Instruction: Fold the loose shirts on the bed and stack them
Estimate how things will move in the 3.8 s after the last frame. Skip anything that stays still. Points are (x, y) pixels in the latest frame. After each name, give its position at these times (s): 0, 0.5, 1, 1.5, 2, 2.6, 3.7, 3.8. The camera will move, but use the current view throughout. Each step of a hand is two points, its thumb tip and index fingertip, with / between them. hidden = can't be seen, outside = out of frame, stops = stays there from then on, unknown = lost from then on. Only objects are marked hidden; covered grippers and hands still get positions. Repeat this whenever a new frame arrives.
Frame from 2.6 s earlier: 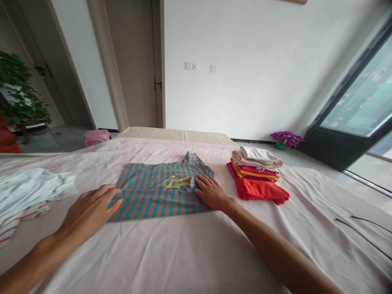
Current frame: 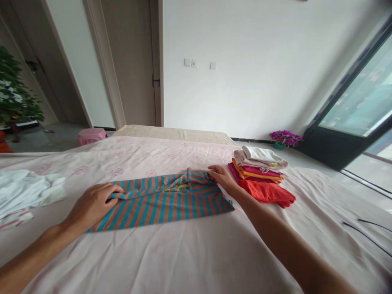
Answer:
right hand: (211, 176)/(207, 172) (209, 174)/(206, 171) (224, 201)/(211, 198) (224, 198)/(216, 200) (191, 213)/(184, 200) (196, 206)/(191, 204) (200, 210)/(195, 207) (200, 210)/(195, 208)

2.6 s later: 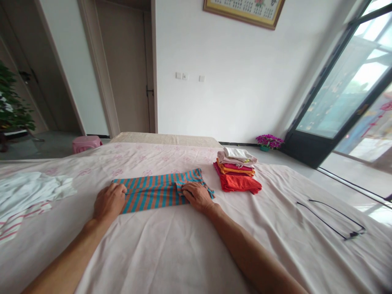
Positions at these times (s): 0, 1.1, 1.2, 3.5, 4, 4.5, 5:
teal and orange striped shirt: (159, 192) (158, 191) (158, 192) (167, 191) (181, 187) (188, 185) (190, 186)
left hand: (121, 192)/(126, 192) (130, 191)/(127, 195) (130, 191)/(127, 195) (145, 170)/(143, 169) (189, 190)/(188, 181) (178, 183)/(180, 175) (186, 196)/(186, 185)
right hand: (184, 192)/(180, 192) (188, 197)/(183, 195) (188, 197)/(183, 195) (188, 181)/(184, 182) (183, 185)/(183, 185) (199, 170)/(196, 168) (206, 174)/(205, 166)

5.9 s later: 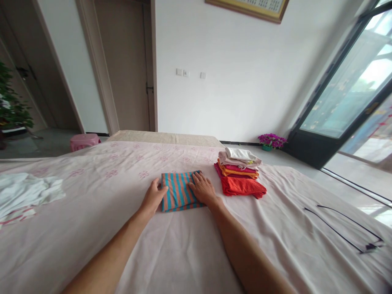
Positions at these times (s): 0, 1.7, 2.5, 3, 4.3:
teal and orange striped shirt: (183, 191) (194, 186) (194, 189) stops
left hand: (166, 186)/(160, 178) (198, 206)/(200, 193) (183, 206)/(191, 202) (195, 213)/(197, 213) (182, 200)/(184, 198)
right hand: (189, 183)/(192, 174) (203, 182)/(202, 176) (200, 186)/(201, 176) (189, 183)/(186, 175) (192, 183)/(192, 185)

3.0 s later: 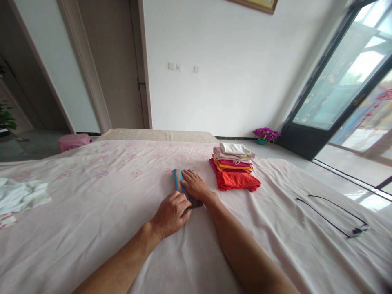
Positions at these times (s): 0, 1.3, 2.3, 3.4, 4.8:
teal and orange striped shirt: (186, 189) (187, 186) (242, 170) (242, 177) (242, 177)
left hand: (190, 210)/(191, 210) (176, 197)/(178, 195) (165, 192)/(170, 189) (167, 195)/(171, 194) (46, 192)/(47, 185)
right hand: (184, 180)/(180, 172) (186, 180)/(186, 182) (243, 171)/(249, 169) (235, 185)/(238, 184) (183, 189)/(184, 180)

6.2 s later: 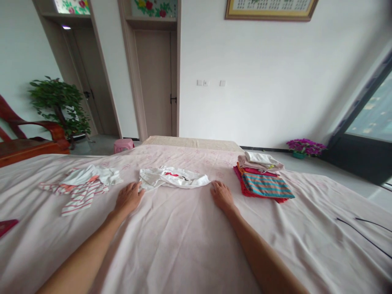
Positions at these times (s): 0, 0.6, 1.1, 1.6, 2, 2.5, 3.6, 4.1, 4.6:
white CHINA print T-shirt: (173, 177) (173, 177) (173, 177) (173, 177) (176, 178) (201, 196) (184, 191) (185, 179) (178, 179)
left hand: (143, 190)/(141, 184) (142, 189)/(140, 184) (142, 189)/(140, 185) (141, 189)/(141, 190) (173, 187)/(172, 191) (170, 172)/(169, 170) (170, 176)/(167, 176) (161, 155)/(159, 156) (154, 167)/(151, 167)
right hand: (213, 188)/(212, 183) (214, 189)/(212, 184) (214, 189)/(212, 184) (211, 189)/(208, 179) (206, 167)/(204, 168) (216, 187)/(218, 183) (218, 179)/(215, 174) (236, 155)/(236, 153) (215, 173)/(208, 167)

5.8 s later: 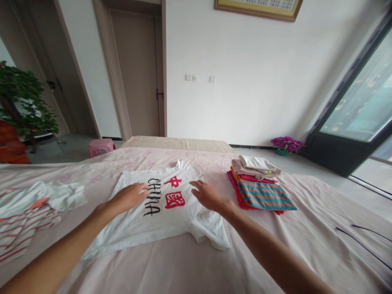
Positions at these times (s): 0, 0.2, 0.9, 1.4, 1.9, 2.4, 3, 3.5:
left hand: (149, 193)/(149, 191) (166, 187)/(165, 181) (147, 178)/(145, 174) (165, 180)/(164, 173) (138, 180)/(136, 174) (148, 204)/(146, 192) (125, 219)/(127, 205) (136, 252)/(140, 245)
right hand: (192, 191)/(188, 187) (176, 194)/(177, 180) (191, 185)/(194, 176) unknown

